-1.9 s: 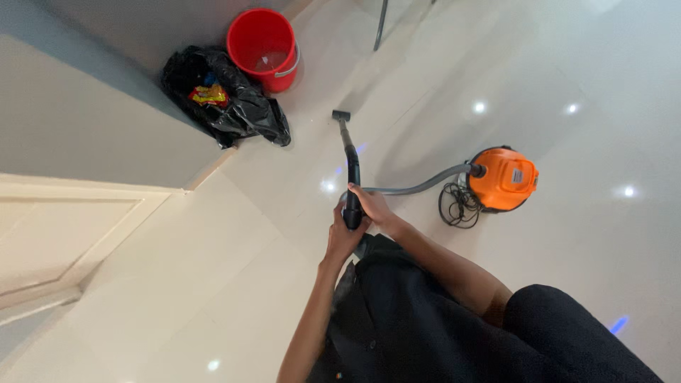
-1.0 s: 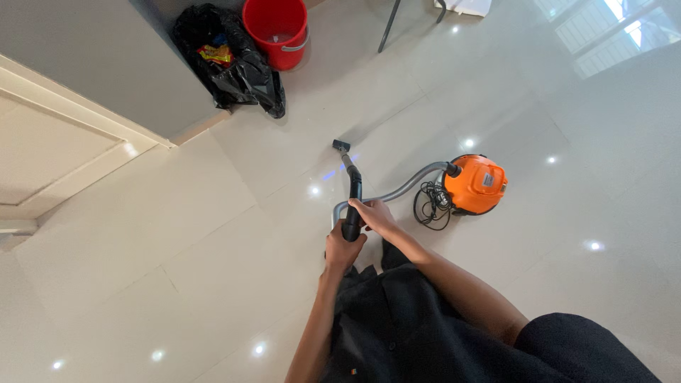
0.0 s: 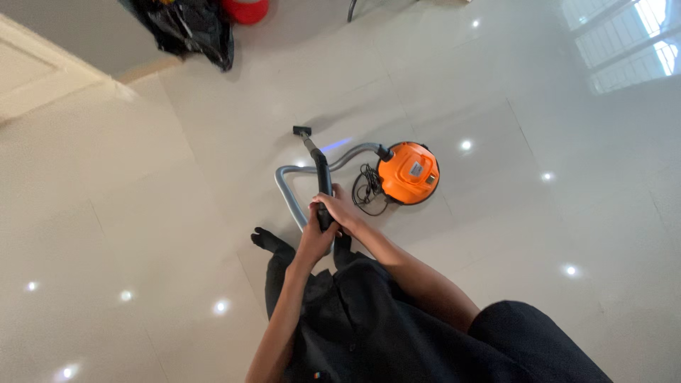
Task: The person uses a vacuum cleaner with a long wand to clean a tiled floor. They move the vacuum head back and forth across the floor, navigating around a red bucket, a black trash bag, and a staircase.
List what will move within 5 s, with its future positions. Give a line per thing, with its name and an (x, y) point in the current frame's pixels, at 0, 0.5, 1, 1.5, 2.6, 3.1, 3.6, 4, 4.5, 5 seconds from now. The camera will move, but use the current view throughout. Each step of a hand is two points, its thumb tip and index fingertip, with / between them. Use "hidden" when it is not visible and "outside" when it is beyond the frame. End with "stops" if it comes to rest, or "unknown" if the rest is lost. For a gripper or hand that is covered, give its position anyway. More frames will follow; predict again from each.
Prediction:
black vacuum wand with floor nozzle: (320, 165) (324, 208) (357, 310) (441, 339) (526, 330) (558, 326) (597, 331) (641, 324) outside outside
left hand: (336, 222)/(319, 203) (362, 263)/(339, 248) (408, 328)/(395, 322) (443, 299)/(423, 314) (535, 295)/(508, 306) (575, 294)/(542, 309) (605, 294)/(573, 315) (626, 286)/(602, 307) outside/(658, 317) outside
right hand: (317, 199)/(324, 192) (333, 241)/(335, 229) (409, 313)/(391, 296) (482, 312)/(471, 309) (574, 304)/(556, 295) (608, 298)/(588, 288) (650, 298)/(621, 288) outside/(658, 279) outside outside

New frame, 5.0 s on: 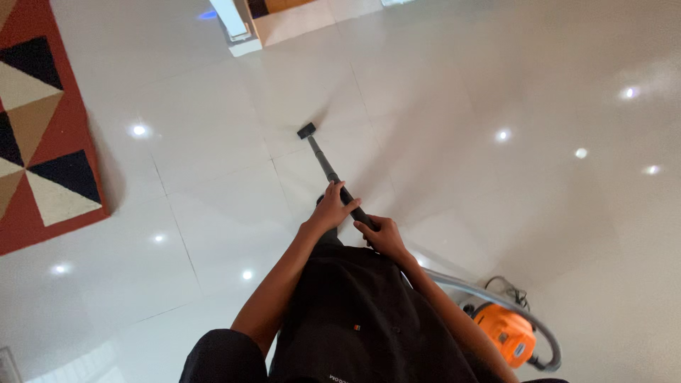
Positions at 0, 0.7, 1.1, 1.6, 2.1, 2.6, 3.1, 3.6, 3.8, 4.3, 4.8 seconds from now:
black vacuum wand with floor nozzle: (333, 178) (336, 147) (388, 147) (416, 126) (397, 67) (426, 42) (447, 76) (449, 106) (444, 121) (425, 108) (377, 21)
orange vacuum canister: (503, 335) hidden hidden hidden (583, 226) (582, 212) (497, 309) stops
left hand: (361, 200)/(340, 181) (365, 165)/(338, 156) (409, 160)/(379, 150) (446, 138)/(407, 131) (423, 86)/(391, 77) (442, 61)/(417, 56) (460, 100)/(433, 84) (462, 128)/(433, 112) (460, 142)/(431, 123) (449, 141)/(417, 117) (404, 53)/(377, 38)
right hand: (355, 222)/(358, 227) (364, 186)/(375, 206) (425, 195)/(422, 190) (451, 169)/(452, 174) (425, 113)/(429, 118) (441, 87)/(442, 99) (461, 118)/(462, 129) (469, 152)/(468, 159) (466, 169)/(466, 172) (446, 159)/(448, 164) (392, 67)/(397, 79)

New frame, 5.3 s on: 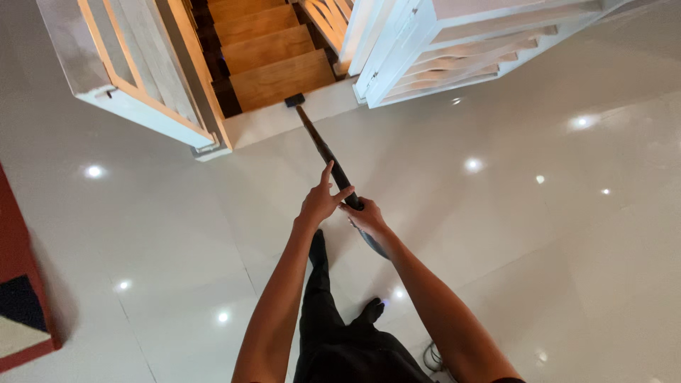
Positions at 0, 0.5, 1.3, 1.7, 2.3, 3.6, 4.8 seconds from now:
black vacuum wand with floor nozzle: (325, 152) (358, 226) (394, 317) (364, 244) (330, 163) (415, 346) (343, 173)
left hand: (356, 188)/(330, 161) (385, 263)/(356, 229) (422, 353)/(390, 312) (395, 283)/(366, 250) (355, 197)/(332, 173) (432, 378)/(403, 336) (363, 205)/(343, 181)
right hand: (340, 204)/(350, 214) (372, 277)/(383, 288) (414, 367)/(418, 371) (385, 294)/(391, 304) (346, 210)/(352, 222) outside (357, 214)/(362, 229)

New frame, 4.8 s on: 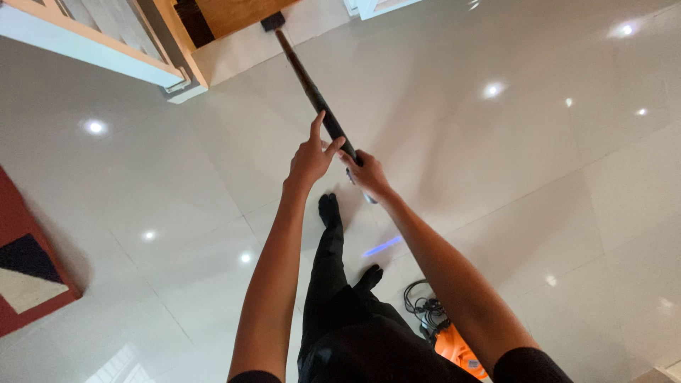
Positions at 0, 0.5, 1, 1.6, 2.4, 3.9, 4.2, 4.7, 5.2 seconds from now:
black vacuum wand with floor nozzle: (318, 102) (356, 197) (410, 324) (424, 348) (379, 246) (278, 310) (251, 317) (218, 278) (188, 280)
left hand: (344, 141)/(320, 113) (384, 246)/(355, 210) (432, 363)/(403, 317) (441, 382)/(419, 340) (401, 291)/(377, 251) (260, 361)/(276, 314) (226, 361)/(249, 318) (192, 306)/(217, 274) (166, 311)/(191, 271)
right hand: (339, 152)/(348, 169) (378, 251)/(387, 263) (424, 368)/(430, 379) outside (398, 296)/(402, 308) (254, 361)/(248, 369) (220, 361)/(210, 364) (180, 317)/(170, 327) (147, 318)/(134, 334)

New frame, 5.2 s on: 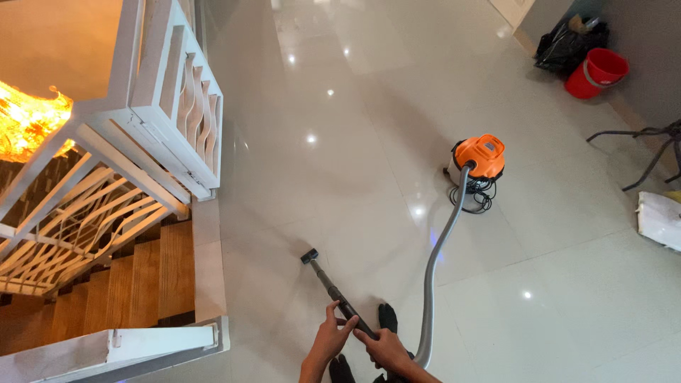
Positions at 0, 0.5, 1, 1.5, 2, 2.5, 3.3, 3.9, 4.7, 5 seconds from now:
black vacuum wand with floor nozzle: (335, 294) (325, 289) (324, 301) (324, 295) (327, 286) (331, 297) (339, 333) (336, 377) (311, 290) (305, 257)
left hand: (356, 317)/(336, 301) (345, 309)/(325, 293) (344, 324)/(324, 309) (344, 316)/(324, 301) (348, 307)/(329, 292) (353, 322)/(334, 304) (360, 357)/(341, 334) outside/(336, 378) (325, 320)/(314, 299) (317, 283)/(307, 269)
right hand: (356, 330)/(371, 352) (344, 321)/(358, 342) (341, 336)/(358, 358) (342, 328)/(357, 351) (344, 319)/(359, 343) (350, 334)/(363, 358) (356, 375)/outside outside (319, 333)/(327, 360) (311, 295)/(318, 321)

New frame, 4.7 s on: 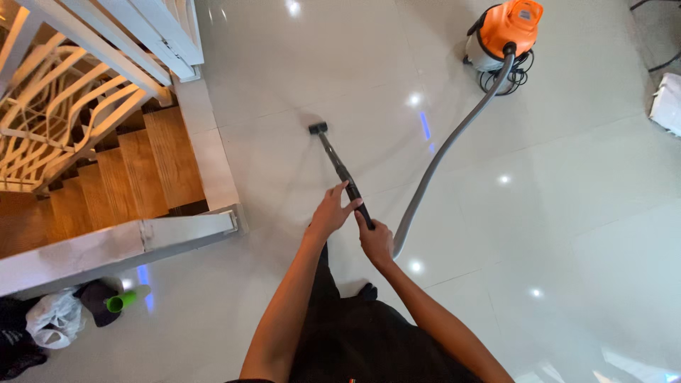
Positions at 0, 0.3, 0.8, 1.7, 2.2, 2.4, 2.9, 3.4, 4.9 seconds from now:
black vacuum wand with floor nozzle: (343, 173) (334, 139) (352, 165) (410, 266) (382, 201) (366, 164) (357, 138) (407, 232) (358, 173)
left hand: (361, 202)/(344, 182) (350, 166)/(336, 152) (371, 190)/(355, 177) (433, 290)/(406, 272) (406, 228)/(383, 207) (388, 190)/(369, 175) (379, 164)/(361, 151) (430, 250)/(405, 232) (383, 190)/(362, 179)
right hand: (356, 213)/(363, 236) (345, 179)/(352, 203) (369, 203)/(373, 226) (433, 305)/(441, 329) (404, 242)/(408, 266) (384, 204)/(389, 228) (375, 178)/(378, 202) (433, 267)/(440, 290) (387, 204)/(396, 225)

